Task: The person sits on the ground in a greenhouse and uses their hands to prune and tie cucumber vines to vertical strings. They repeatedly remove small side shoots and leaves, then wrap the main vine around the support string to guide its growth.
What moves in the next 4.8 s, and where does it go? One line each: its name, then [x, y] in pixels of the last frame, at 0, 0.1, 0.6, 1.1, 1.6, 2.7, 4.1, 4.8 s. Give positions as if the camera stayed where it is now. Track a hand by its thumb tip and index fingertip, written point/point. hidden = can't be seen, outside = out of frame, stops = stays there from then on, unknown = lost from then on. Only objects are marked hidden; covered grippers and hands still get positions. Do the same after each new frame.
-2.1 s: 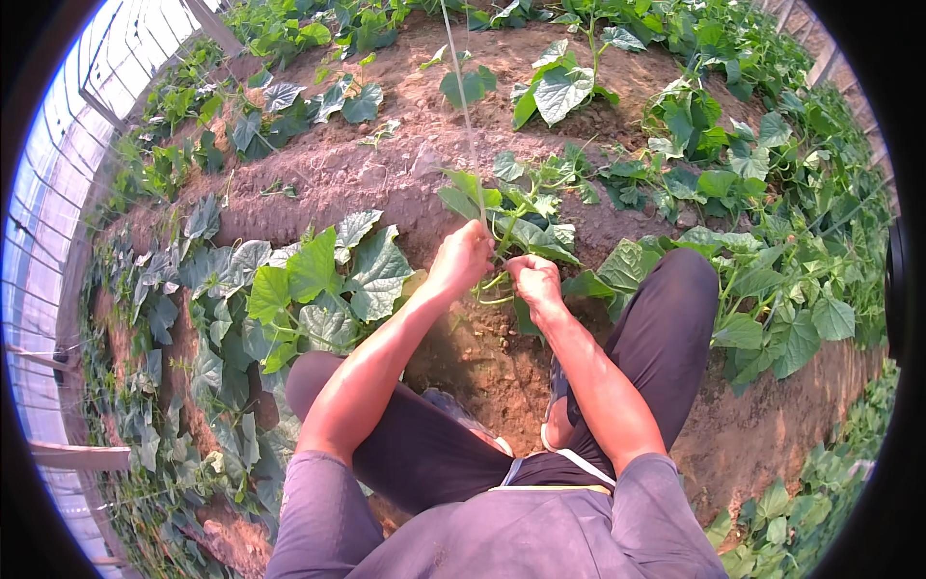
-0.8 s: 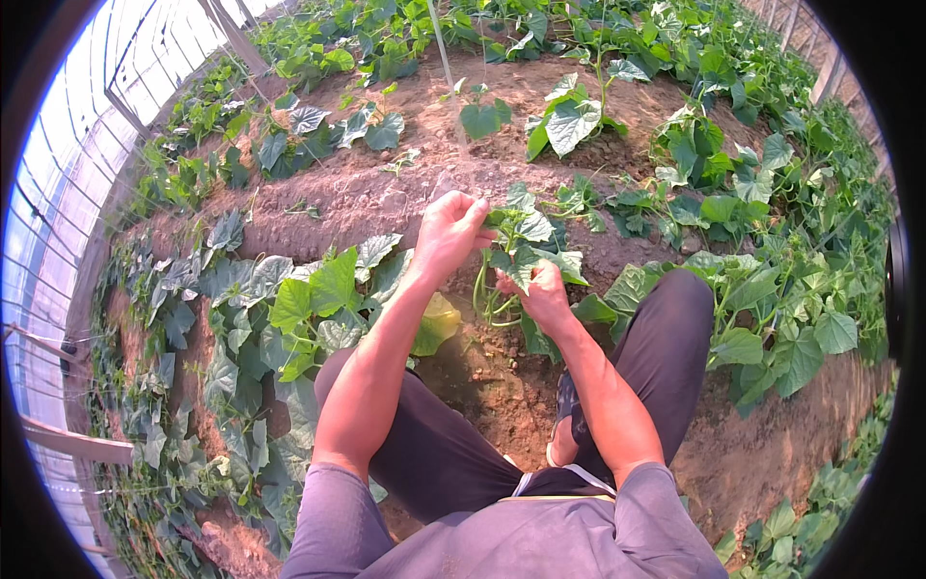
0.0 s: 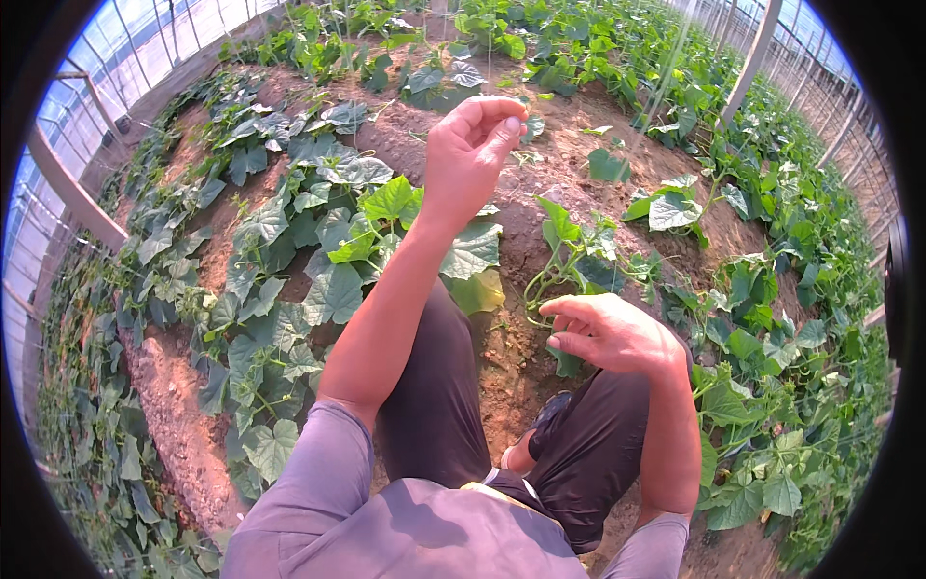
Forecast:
large leafy cucumber vine: [369, 246] [369, 246] [369, 246] [386, 322] [401, 263] [349, 268] [489, 200] [476, 200]
left hand: [512, 127]/[515, 114] [440, 179]/[448, 165] [405, 408]/[395, 400] [307, 380]/[307, 368] [342, 248]/[350, 239] [275, 169]/[280, 164] [416, 196]/[413, 189] [416, 153]/[414, 149]
right hand: [555, 341]/[548, 309] [545, 337]/[536, 307] [502, 274]/[495, 258] [514, 271]/[510, 258] [423, 254]/[414, 233] [503, 227]/[501, 207] [462, 149]/[459, 154] [438, 174]/[436, 177]

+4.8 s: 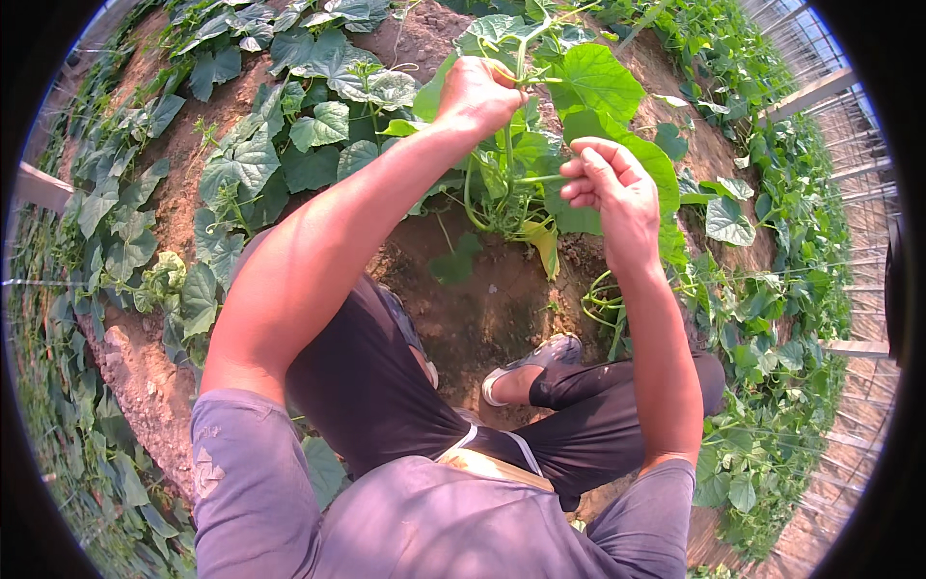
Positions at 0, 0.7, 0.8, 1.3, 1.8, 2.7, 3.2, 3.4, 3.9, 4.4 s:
large leafy cucumber vine: [514, 130] [506, 145] [503, 146] [510, 144] [506, 146] [511, 143] [491, 164] [477, 163] [501, 149] [520, 147]
cucumber side shoot with small leaves: hidden hidden hidden hidden hidden [545, 206] [694, 136] [690, 62] [677, 185] [670, 186]
left hand: [526, 100]/[520, 91] [515, 89]/[504, 82] [509, 86]/[500, 80] [514, 83]/[499, 80] [515, 81]/[498, 75] [509, 80]/[498, 80] [475, 99]/[466, 101] [462, 100]/[451, 102] [501, 87]/[492, 90] [520, 79]/[513, 77]
right hand: [581, 162]/[569, 158] [516, 234]/[512, 236] [514, 234]/[510, 236] [510, 237]/[508, 240] [514, 238]/[506, 243] [534, 246]/[516, 240] [656, 117]/[646, 121] [724, 88]/[712, 92] [611, 219]/[615, 216] [493, 230]/[493, 240]

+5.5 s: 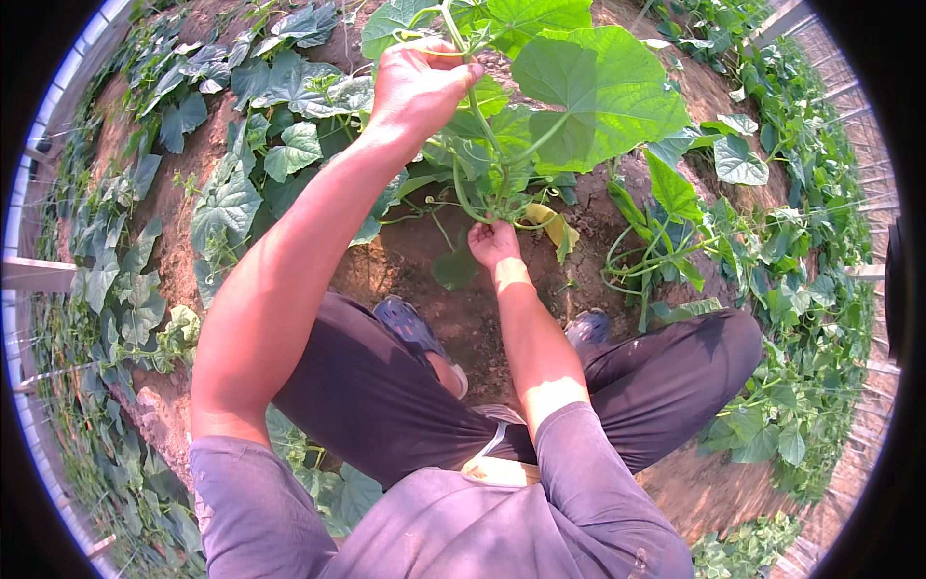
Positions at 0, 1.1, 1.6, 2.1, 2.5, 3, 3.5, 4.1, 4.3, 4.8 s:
large leafy cucumber vine: [492, 142] [474, 139] [485, 150] [479, 143] [476, 139] [475, 139] [474, 140] [482, 127] [472, 131] [472, 129]
left hand: [485, 67]/[474, 69] [461, 73]/[457, 73] [467, 84]/[457, 84] [459, 70]/[451, 70] [457, 70]/[450, 71] [465, 69]/[457, 71] [462, 70]/[454, 69] [469, 65]/[461, 63] [465, 69]/[456, 71] [461, 65]/[452, 61]
right hand: [488, 213]/[485, 212] [509, 234]/[515, 216] [488, 234]/[489, 243] [508, 232]/[522, 220] [501, 235]/[510, 231] [521, 207]/[524, 210] [527, 216]/[531, 211] [516, 203]/[533, 207] [512, 209]/[528, 211] [545, 207]/[548, 204]

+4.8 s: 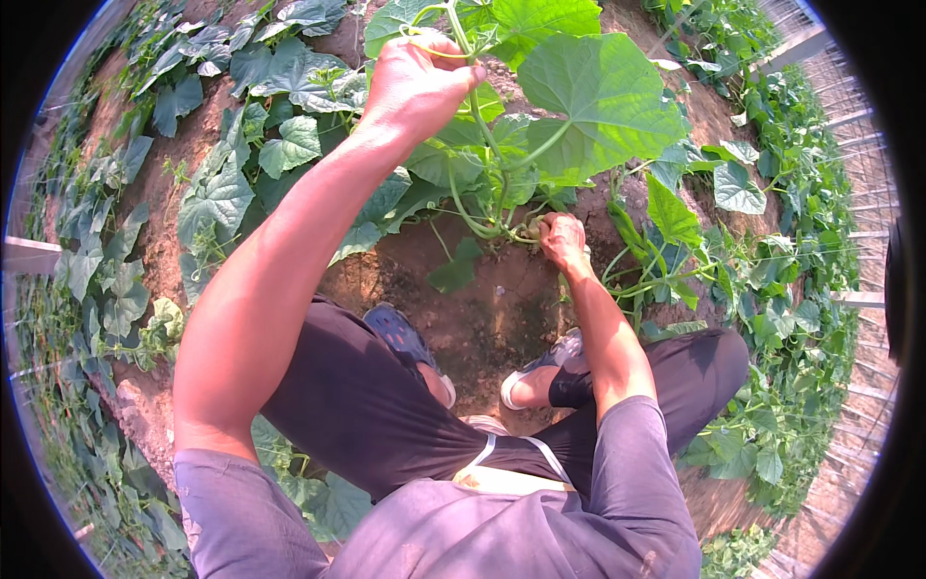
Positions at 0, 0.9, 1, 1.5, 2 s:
large leafy cucumber vine: [491, 142] [501, 143] [513, 142] [473, 155] [471, 153]
left hand: [488, 73]/[477, 67] [500, 67]/[483, 64] [507, 69]/[490, 63] [478, 92]/[460, 91] [461, 98]/[448, 96]
right hand: [545, 220]/[549, 217] [496, 238]/[492, 242] [503, 240]/[503, 238] [505, 231]/[488, 222] [515, 227]/[516, 223]

